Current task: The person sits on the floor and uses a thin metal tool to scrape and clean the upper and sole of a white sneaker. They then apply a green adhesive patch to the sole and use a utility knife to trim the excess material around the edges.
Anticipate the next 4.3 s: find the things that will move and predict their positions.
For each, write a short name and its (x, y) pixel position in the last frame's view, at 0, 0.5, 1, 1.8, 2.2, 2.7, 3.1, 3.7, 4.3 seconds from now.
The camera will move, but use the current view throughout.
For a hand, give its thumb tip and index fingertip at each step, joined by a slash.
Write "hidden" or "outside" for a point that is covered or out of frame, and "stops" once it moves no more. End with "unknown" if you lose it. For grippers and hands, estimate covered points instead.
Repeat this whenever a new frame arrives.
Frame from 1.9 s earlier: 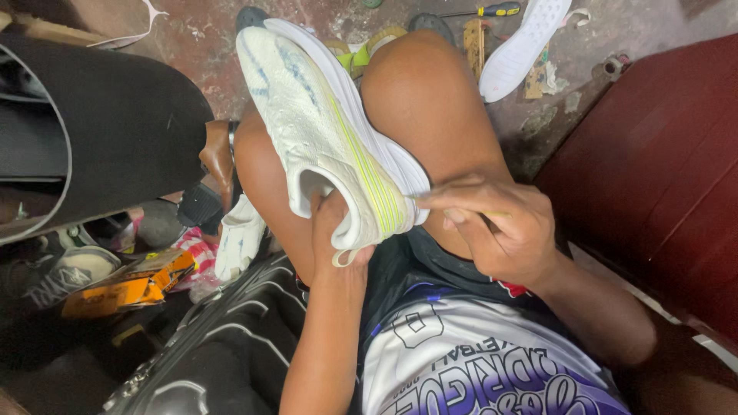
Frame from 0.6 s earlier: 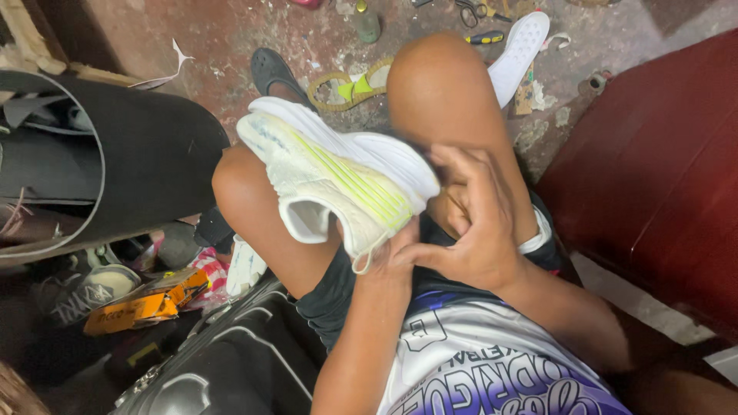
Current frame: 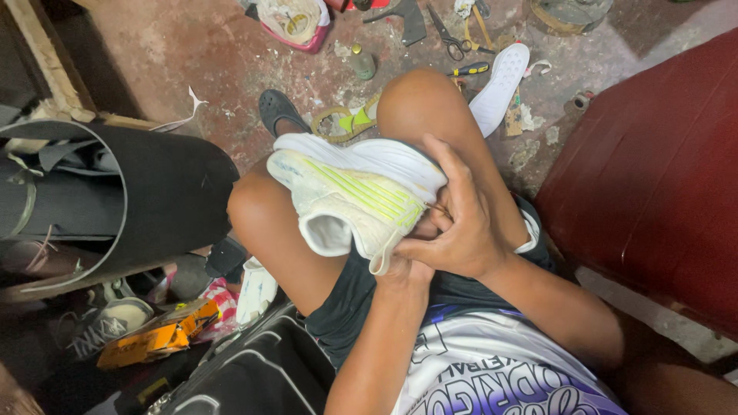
white sneaker with neon yellow stripes: (352, 194) (367, 192) (400, 231) (382, 231) (371, 234) (372, 232) (378, 231) (372, 229) (358, 240)
thin brass-colored stick tool: (438, 210) (443, 207) (448, 205) (428, 161) (444, 135) (368, 173) (347, 188) (332, 192) (359, 186)
left hand: (377, 215)/(400, 175) (367, 220)/(398, 179) (400, 304)/(333, 212) (449, 274)/(342, 177) (446, 275)/(314, 183) (424, 243)/(308, 174) (412, 235)/(313, 164) (408, 224)/(302, 163) (381, 243)/(308, 169)
right hand: (392, 249)/(432, 141) (399, 246)/(447, 136) (432, 253)/(400, 156) (403, 189)/(386, 176) (454, 120)/(432, 128) (368, 192)/(353, 170) (339, 210)/(334, 199) (329, 208)/(327, 198) (339, 197)/(341, 186)

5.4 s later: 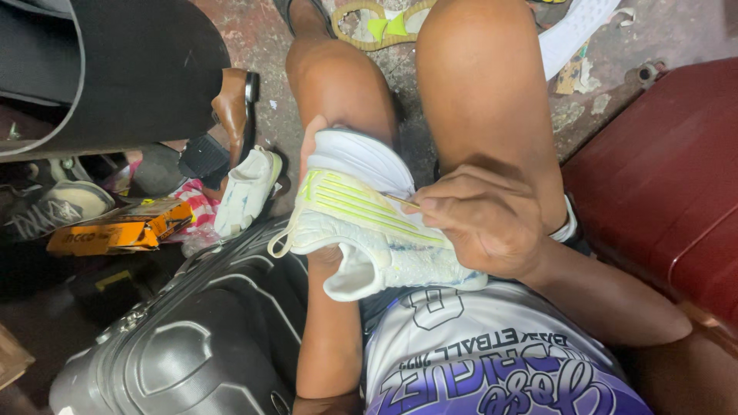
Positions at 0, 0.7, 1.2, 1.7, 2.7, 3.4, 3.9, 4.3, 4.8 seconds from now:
white sneaker with neon yellow stripes: (375, 219) (379, 221) (398, 222) (414, 236) (384, 219) (367, 223) (312, 213) (292, 202) (305, 140)
thin brass-colored stick tool: (427, 210) (406, 196) (437, 193) (483, 170) (440, 191) (474, 246) (478, 228) (481, 215) (485, 200)
left hand: (328, 166)/(328, 121) (349, 171)/(341, 126) (381, 192)/(356, 124) (446, 241)/(385, 139) (329, 180)/(326, 119) (296, 190)/(317, 120) (218, 214)/(252, 129) (185, 224)/(214, 139) (246, 245)/(277, 142)
right hand: (428, 212)/(426, 198) (394, 203)/(399, 185) (418, 197)/(427, 186) (437, 188)/(455, 174) (416, 184)/(422, 173) (458, 243)/(460, 236) (481, 230)/(472, 196) (432, 239)/(436, 208) (443, 220)/(440, 215)

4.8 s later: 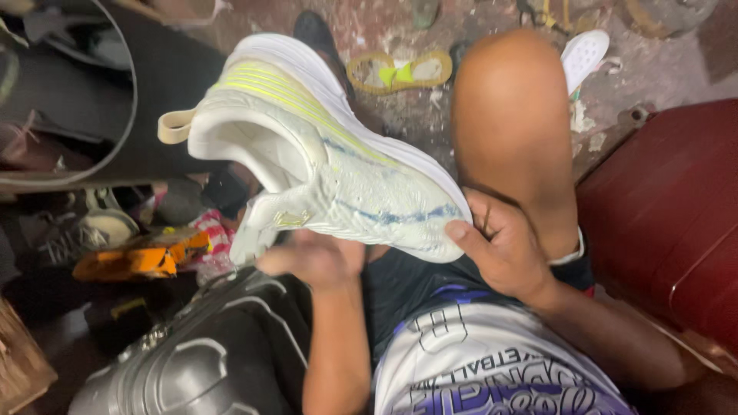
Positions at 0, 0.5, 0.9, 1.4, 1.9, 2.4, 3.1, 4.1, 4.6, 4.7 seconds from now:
white sneaker with neon yellow stripes: (323, 159) (325, 147) (344, 147) (351, 150) (342, 134) (323, 120) (314, 99) (332, 91) (355, 100) (372, 102)
thin brass-colored stick tool: (485, 216) (506, 192) (529, 165) (458, 153) (470, 172) (489, 193) (488, 196) hidden hidden hidden
left hand: (267, 250)/(298, 161) (405, 238)/(383, 189) (408, 244)/(392, 185) (410, 248)/(400, 187) (408, 239)/(402, 187) (397, 218)/(390, 171) (384, 192)/(348, 142) (375, 159)/(356, 120) (376, 154)/(399, 119) (379, 160)/(409, 121)
right hand: (447, 233)/(444, 229) (450, 245)/(460, 229) (529, 166)/(496, 166) (435, 157)/(435, 142) (448, 175)/(450, 160) (462, 184)/(462, 175) (462, 188)/(465, 178) (518, 192)/(504, 187) (432, 203)/(468, 156) (447, 189)/(478, 153)

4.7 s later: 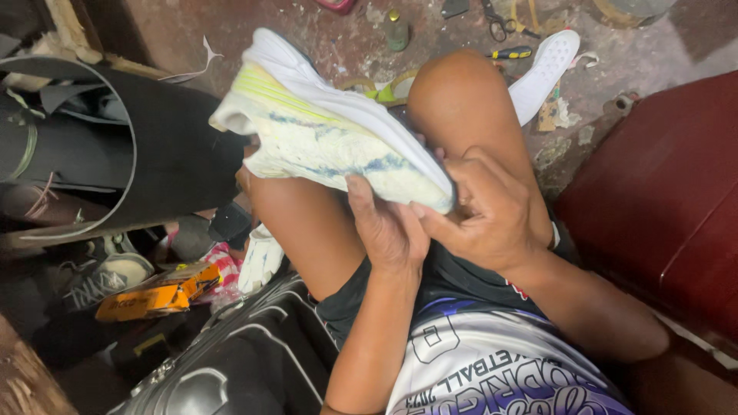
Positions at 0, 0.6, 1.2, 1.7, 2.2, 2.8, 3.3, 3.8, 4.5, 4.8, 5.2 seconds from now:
white sneaker with neon yellow stripes: (332, 133) (434, 196) (447, 203) (428, 220) (428, 222) (438, 214) (432, 206) (436, 212) (431, 217) stops
thin brass-colored stick tool: hidden hidden (541, 83) (413, 135) (412, 146) (462, 107) (503, 110) (486, 124) (459, 133) (474, 135) (476, 139)
left hand: (346, 185)/(377, 141) (432, 226)/(394, 168) (458, 202)/(437, 160) (456, 200)/(436, 167) (456, 201)/(432, 165) (446, 198)/(430, 157) (442, 189)/(426, 155) (448, 194)/(434, 162) (448, 196)/(434, 163) (442, 191)/(427, 160) (435, 190)/(423, 160)
right hand: (415, 203)/(438, 167) (464, 202)/(470, 164) (520, 85)/(485, 128) (390, 162)/(420, 159) (390, 163)/(413, 156) (435, 114)/(457, 138) (514, 92)/(489, 137) (453, 131)/(458, 146) (424, 150)/(441, 145) (432, 152)/(446, 145) (433, 154)/(445, 149)

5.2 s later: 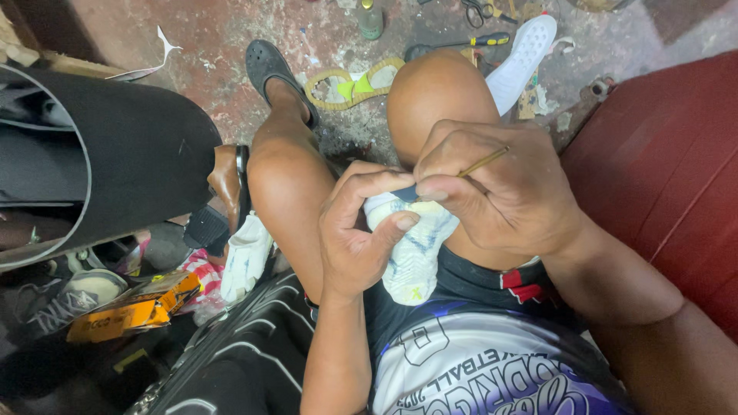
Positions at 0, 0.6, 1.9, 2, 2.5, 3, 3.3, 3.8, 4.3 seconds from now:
white sneaker with neon yellow stripes: (412, 244) (405, 242) (369, 263) (367, 261) (371, 265) (370, 269) (361, 279) (356, 281) (352, 284)
thin brass-colored stick tool: (464, 173) (487, 160) (417, 209) (414, 209) (395, 223) (401, 213) (385, 232) (366, 257) (344, 264)
left hand: (420, 217)/(405, 184) (392, 221)/(385, 187) (348, 255)/(329, 227) (349, 254)/(331, 229) (356, 258)/(340, 231) (339, 278)/(328, 246) (304, 307)/(302, 271) (347, 297)/(308, 264) (343, 286)/(314, 257)
right hand: (417, 189)/(430, 184) (449, 167)/(452, 174) (406, 224)/(388, 227) (402, 226)/(385, 227) (361, 239)/(364, 231) (378, 219)/(371, 224) (375, 247)/(359, 228) (361, 280)/(348, 250) (355, 272)/(348, 244)

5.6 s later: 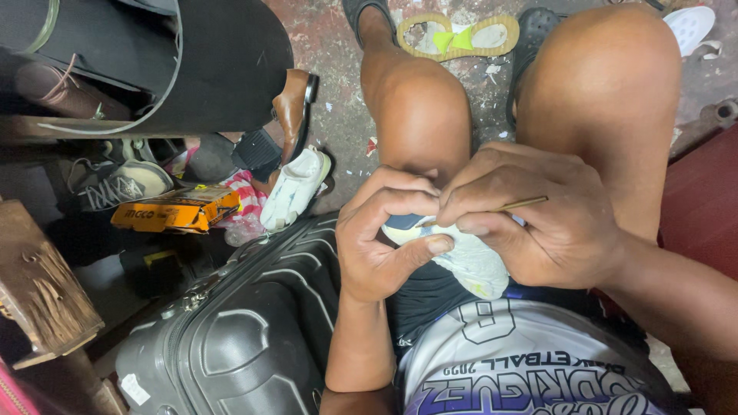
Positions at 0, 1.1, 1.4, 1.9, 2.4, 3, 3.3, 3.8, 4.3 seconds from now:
white sneaker with neon yellow stripes: (455, 248) (437, 260) (440, 258) (446, 251) (455, 247) (441, 249) (439, 249) (436, 245) (433, 244)
thin brass-colored stick tool: (490, 211) (449, 236) (461, 232) (476, 229) (483, 197) (476, 223) (486, 227) (491, 225) (533, 197)
left hand: (452, 244)/(431, 205) (463, 239)/(427, 203) (451, 235)/(422, 201) (450, 234)/(421, 198) (454, 244)/(420, 203) (420, 253)/(405, 209) (421, 254)/(406, 210) (399, 252)/(389, 209) (356, 252)/(346, 218)
right hand: (450, 226)/(448, 213) (404, 243)/(416, 226) (417, 232)/(427, 219) (427, 237)/(437, 220) (453, 199)/(457, 204) (451, 235)/(444, 223) (453, 234)/(446, 225) (462, 228)/(454, 221) (525, 204)/(498, 201)

